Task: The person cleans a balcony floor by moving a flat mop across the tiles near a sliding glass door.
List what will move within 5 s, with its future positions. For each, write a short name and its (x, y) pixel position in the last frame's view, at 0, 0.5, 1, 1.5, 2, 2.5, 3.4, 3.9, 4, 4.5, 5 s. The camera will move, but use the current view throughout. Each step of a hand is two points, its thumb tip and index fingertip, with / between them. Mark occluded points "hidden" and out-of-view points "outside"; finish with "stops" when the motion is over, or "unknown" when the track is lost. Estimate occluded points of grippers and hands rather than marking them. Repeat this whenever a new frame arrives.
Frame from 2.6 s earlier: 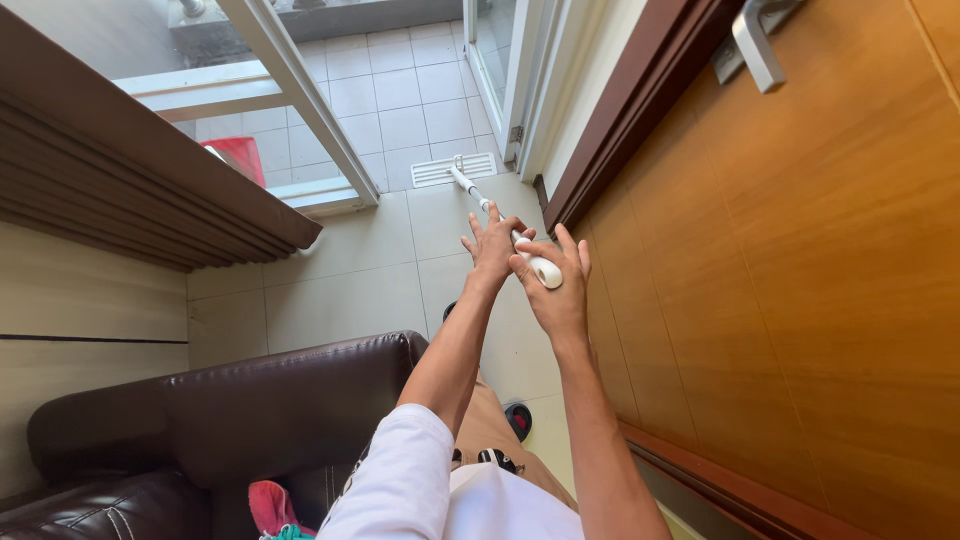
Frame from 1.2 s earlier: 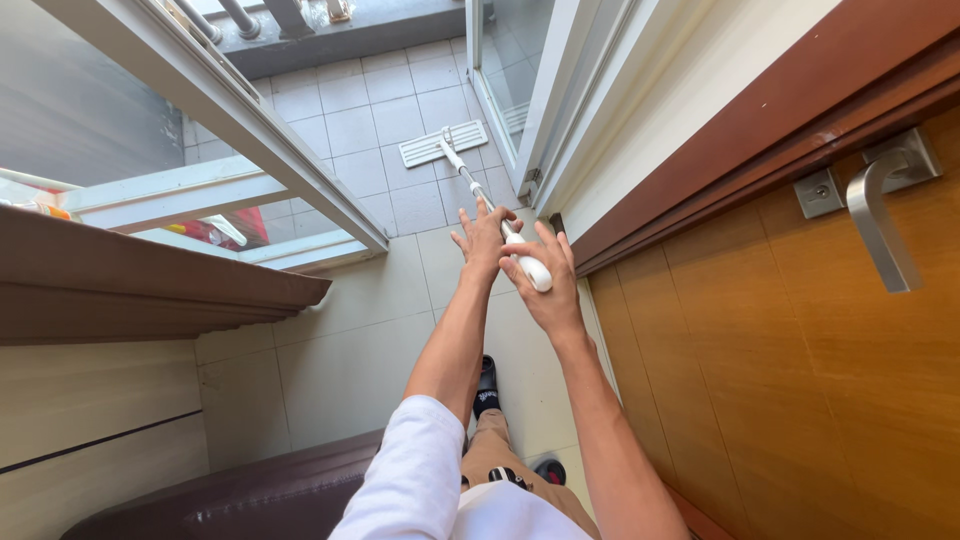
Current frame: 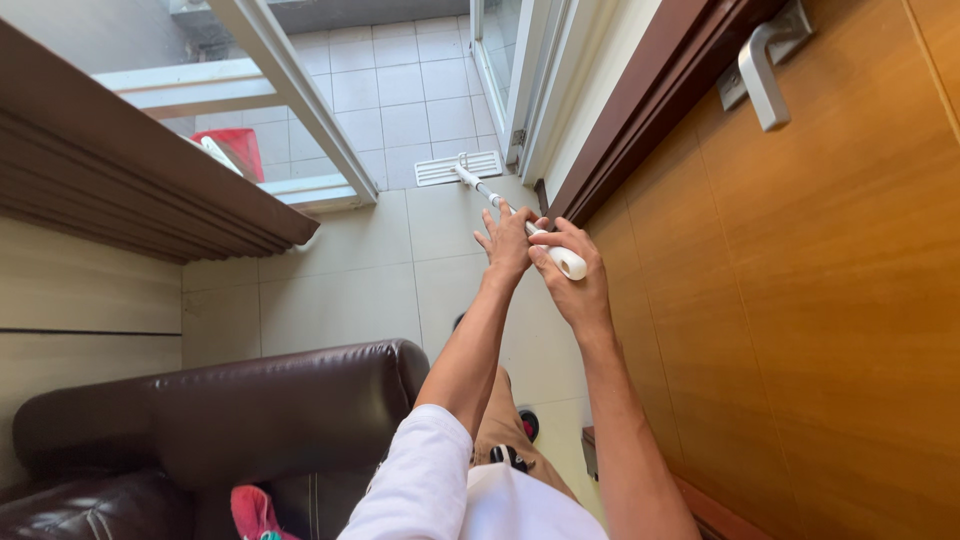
white flat mop: (490, 195) (473, 112) (458, 74) (454, 137) (453, 196) (418, 115) (392, 55) (415, 151) (424, 167) (421, 167) (375, 78)
left hand: (546, 228)/(538, 222) (523, 150)/(518, 152) (501, 123)/(501, 123) (502, 185)/(500, 182) (501, 238)/(497, 228) (467, 165)/(469, 161) (441, 116)/(435, 113) (468, 195)/(462, 194) (477, 205)/(469, 202) (474, 204)/(470, 199) (425, 130)/(423, 128)
right hand: (535, 248)/(538, 236) (507, 152)/(510, 144) (485, 115)/(493, 107) (476, 192)/(488, 180) (472, 260)/(487, 243) (434, 153)/(443, 149) (390, 107)/(406, 100) (426, 213)/(440, 200) (437, 227)/(451, 214) (440, 215)/(453, 202) (378, 117)/(390, 110)

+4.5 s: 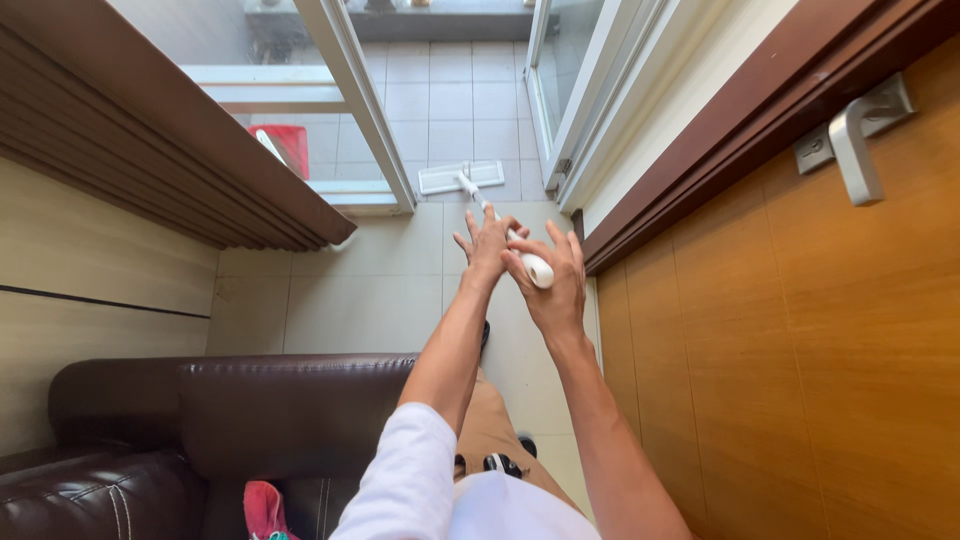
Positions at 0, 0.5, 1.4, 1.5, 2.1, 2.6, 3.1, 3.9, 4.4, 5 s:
white flat mop: (483, 204) (447, 110) (464, 141) (475, 161) (519, 219) (497, 119) (481, 82) (495, 167) (553, 159) (609, 122)
left hand: (525, 242)/(522, 236) (485, 162)/(483, 160) (501, 186)/(503, 179) (514, 203)/(516, 193) (562, 257)/(562, 244) (540, 161)/(538, 155) (520, 136)/(515, 133) (541, 198)/(540, 190) (589, 169)/(597, 155) (644, 130)/(651, 96)
right hand: (503, 259)/(515, 247) (451, 152)/(461, 146) (473, 196)/(487, 181) (492, 221)/(502, 202) (554, 281)/(558, 263) (524, 156)/(528, 141) (493, 118)/(497, 106) (539, 189)/(542, 173) (613, 165)/(621, 144) (682, 7)/outside

